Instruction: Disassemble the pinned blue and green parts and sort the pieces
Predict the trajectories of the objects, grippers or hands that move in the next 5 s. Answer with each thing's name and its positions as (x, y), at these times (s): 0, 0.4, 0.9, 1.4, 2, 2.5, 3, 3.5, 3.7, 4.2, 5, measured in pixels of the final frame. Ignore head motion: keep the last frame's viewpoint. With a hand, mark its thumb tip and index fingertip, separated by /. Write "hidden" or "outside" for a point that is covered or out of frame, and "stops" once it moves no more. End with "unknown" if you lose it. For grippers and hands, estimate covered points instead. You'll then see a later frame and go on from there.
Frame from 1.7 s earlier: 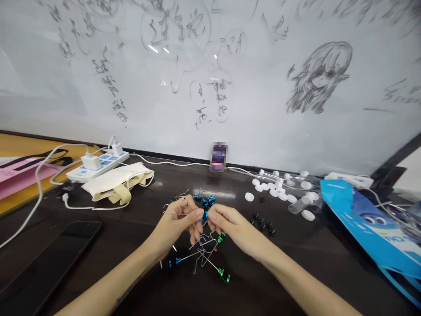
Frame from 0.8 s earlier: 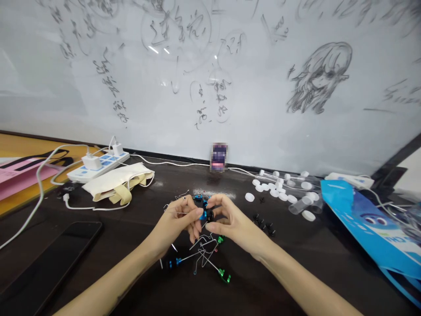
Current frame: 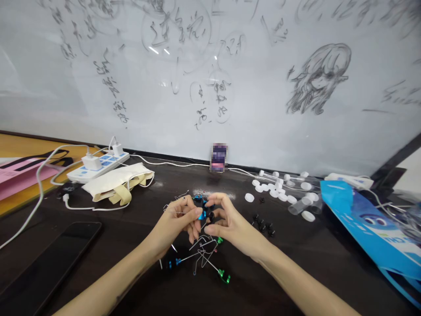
blue metal part with wire pin: (203, 215) (204, 216) (188, 230) (182, 230) (178, 234) (178, 234) hidden hidden hidden hidden hidden
black screw cap: (210, 216) (212, 217) (230, 217) (241, 218) hidden hidden hidden (247, 216) stops
blue metal part with wire pin: (178, 262) (178, 262) (178, 262) (178, 262) (178, 262) (178, 262) (193, 243) (205, 227) (204, 226) (207, 225) (205, 217)
black screw cap: (170, 265) (170, 265) (170, 265) (170, 265) (170, 265) (170, 265) (188, 248) (204, 233) (210, 227) hidden hidden
left hand: (204, 211)/(197, 218) (202, 207)/(194, 216) (194, 221)/(190, 226) (187, 222)/(187, 221) (180, 219)/(179, 221) (164, 234)/(169, 229) (177, 270)/(183, 260) (206, 220)/(205, 220) (209, 233)/(209, 228) (206, 218)/(198, 226) (204, 215)/(198, 221)
right hand: (206, 225)/(207, 208) (212, 209)/(212, 224) (232, 190)/(232, 195) (239, 207)/(236, 210) (230, 212)/(231, 212) (224, 220)/(225, 220) (221, 221)/(222, 220) (210, 215)/(200, 236) (212, 215)/(209, 237) (207, 216)/(205, 217) (209, 215)/(207, 227)

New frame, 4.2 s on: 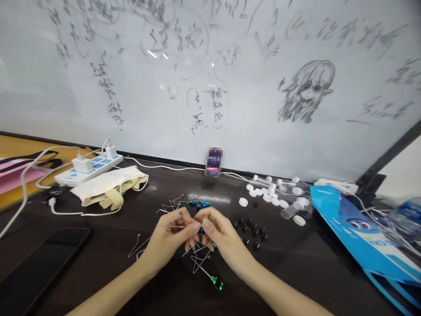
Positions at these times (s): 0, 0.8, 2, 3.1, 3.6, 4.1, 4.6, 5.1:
blue metal part with wire pin: (201, 230) (199, 221) (199, 223) (198, 223) (198, 223) (195, 218) (184, 215) (179, 240)
black screw cap: hidden hidden (204, 225) (204, 224) (204, 224) (201, 220) (206, 219) (239, 242)
left hand: (200, 222)/(192, 230) (198, 219)/(192, 225) (199, 221)/(193, 227) (198, 219)/(190, 226) (197, 217)/(190, 225) (196, 215)/(188, 223) (189, 206)/(184, 218) (179, 269)/(179, 265)
right hand: (201, 221)/(199, 222) (203, 220)/(201, 232) (198, 235)/(202, 225) (204, 226)/(209, 219) (206, 218)/(204, 230) (204, 224)/(205, 210) (209, 220)/(207, 222) (240, 234)/(238, 238)

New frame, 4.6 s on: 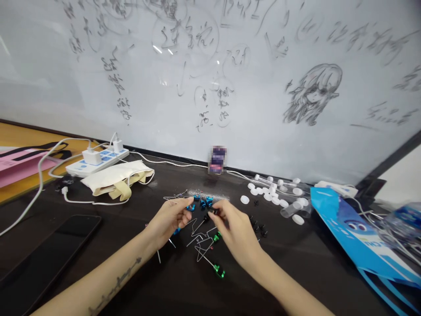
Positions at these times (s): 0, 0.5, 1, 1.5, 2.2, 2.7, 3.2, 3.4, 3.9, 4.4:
blue metal part with wire pin: (191, 207) (186, 230) (180, 253) (178, 253) (178, 253) (178, 253) (178, 252) (183, 250) (201, 233) (203, 237)
black screw cap: (212, 212) (242, 234) (256, 243) hidden hidden hidden hidden hidden hidden hidden
translucent white plastic cap: (245, 199) (245, 199) (245, 199) (245, 199) (226, 210) (191, 297) stops
bent silver metal pin: hidden hidden hidden hidden hidden hidden hidden hidden (226, 234) (214, 236)
left hand: (196, 200)/(190, 210) (185, 257)/(185, 253) (173, 256)/(186, 249) (171, 230)/(186, 237) (174, 218)/(183, 226) (165, 229)/(185, 236) (168, 262)/(182, 254) (182, 256)/(189, 254) (204, 237)/(205, 235) (207, 243)/(210, 243)
right hand: (214, 213)/(212, 215) (243, 227)/(240, 231) (259, 249)/(259, 254) (239, 228)/(232, 227) (226, 216)/(223, 211) (211, 228)/(208, 231) (217, 223)/(217, 227) (213, 239)/(212, 228) (225, 235)/(225, 242) (220, 238)/(215, 239)

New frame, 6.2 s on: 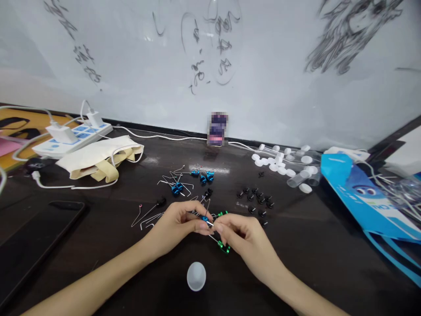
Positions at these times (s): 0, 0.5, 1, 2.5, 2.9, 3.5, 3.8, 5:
bent silver metal pin: (212, 226) (212, 227) (215, 225) (220, 223) (218, 219) (217, 221) (214, 221) (213, 219)
left hand: (212, 227)/(212, 220) (210, 229)/(213, 230) (212, 221)/(209, 231) (206, 225)/(216, 227) (214, 218)/(213, 226) (209, 222)/(214, 227) (208, 216)/(210, 223) (210, 214)/(209, 220)
right hand: (217, 224)/(218, 241) (215, 225)/(213, 239) (221, 231)/(213, 220) (224, 212)/(229, 235) (224, 222)/(220, 226) (222, 220)/(217, 237) (222, 219)/(215, 219) (224, 217)/(213, 223)

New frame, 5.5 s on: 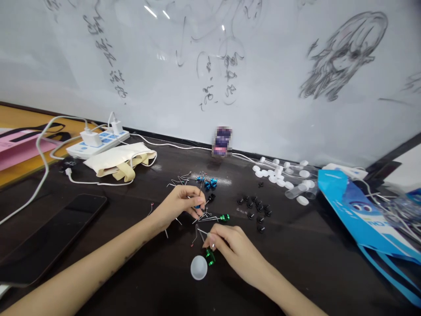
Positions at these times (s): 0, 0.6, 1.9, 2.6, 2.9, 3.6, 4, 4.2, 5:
blue metal part with wire pin: (198, 206) (182, 210) (195, 215) hidden hidden hidden hidden hidden hidden
green metal part with wire pin: (210, 256) (210, 237) (210, 237) (209, 214) (209, 209) (209, 213) (202, 227) (203, 230) (204, 223)
bent silver metal pin: (204, 233) (218, 211) hidden (231, 204) (219, 215) (219, 215) (216, 224) (216, 226) (221, 213)
left hand: (207, 200)/(205, 207) (206, 262)/(206, 263) (207, 227)/(202, 224) (212, 209)/(216, 213) (213, 212)/(213, 206) (217, 221)/(216, 215) (215, 220)/(212, 226) (216, 222)/(215, 229) (215, 213)/(215, 219)
right hand: (210, 235)/(206, 250) (225, 212)/(225, 223) (227, 210)/(225, 224) (236, 208)/(234, 222) (225, 218)/(221, 228) (223, 217)/(220, 231) (221, 230)/(219, 237) (220, 237)/(215, 219) (233, 208)/(222, 228)

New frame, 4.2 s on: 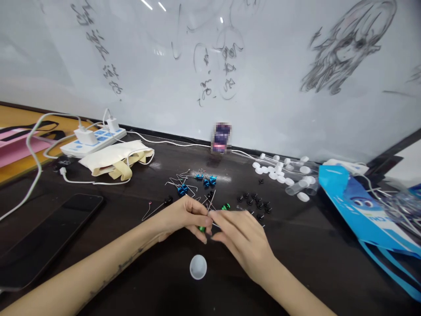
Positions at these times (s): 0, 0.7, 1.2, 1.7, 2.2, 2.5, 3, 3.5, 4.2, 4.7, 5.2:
green metal part with wire pin: (202, 229) (203, 221) (203, 217) (200, 224) (200, 224) (200, 224) (200, 223) (197, 223) (196, 225) (193, 223) (194, 228)
bent silver metal pin: (215, 225) (220, 212) (217, 213) (217, 220) (215, 214) (218, 215) (217, 218) (220, 209) hidden hidden hidden
left hand: (215, 221)/(214, 228) (214, 211)/(214, 218) (213, 212)/(211, 218) (213, 217)/(210, 225) (213, 213)/(211, 220) (211, 213)/(212, 217) (215, 215)/(210, 222) (212, 218)/(208, 225) (207, 234)/(206, 247) (207, 229)/(204, 232) (204, 213)/(201, 218)
right hand: (219, 237)/(214, 218) (233, 206)/(221, 226) (227, 215)/(216, 216) (225, 218)/(215, 213) (225, 221)/(214, 213) (231, 207)/(218, 234) (224, 218)/(214, 211) (228, 212)/(225, 222) (228, 209)/(222, 222) (224, 211)/(223, 223) (224, 211)/(224, 223)

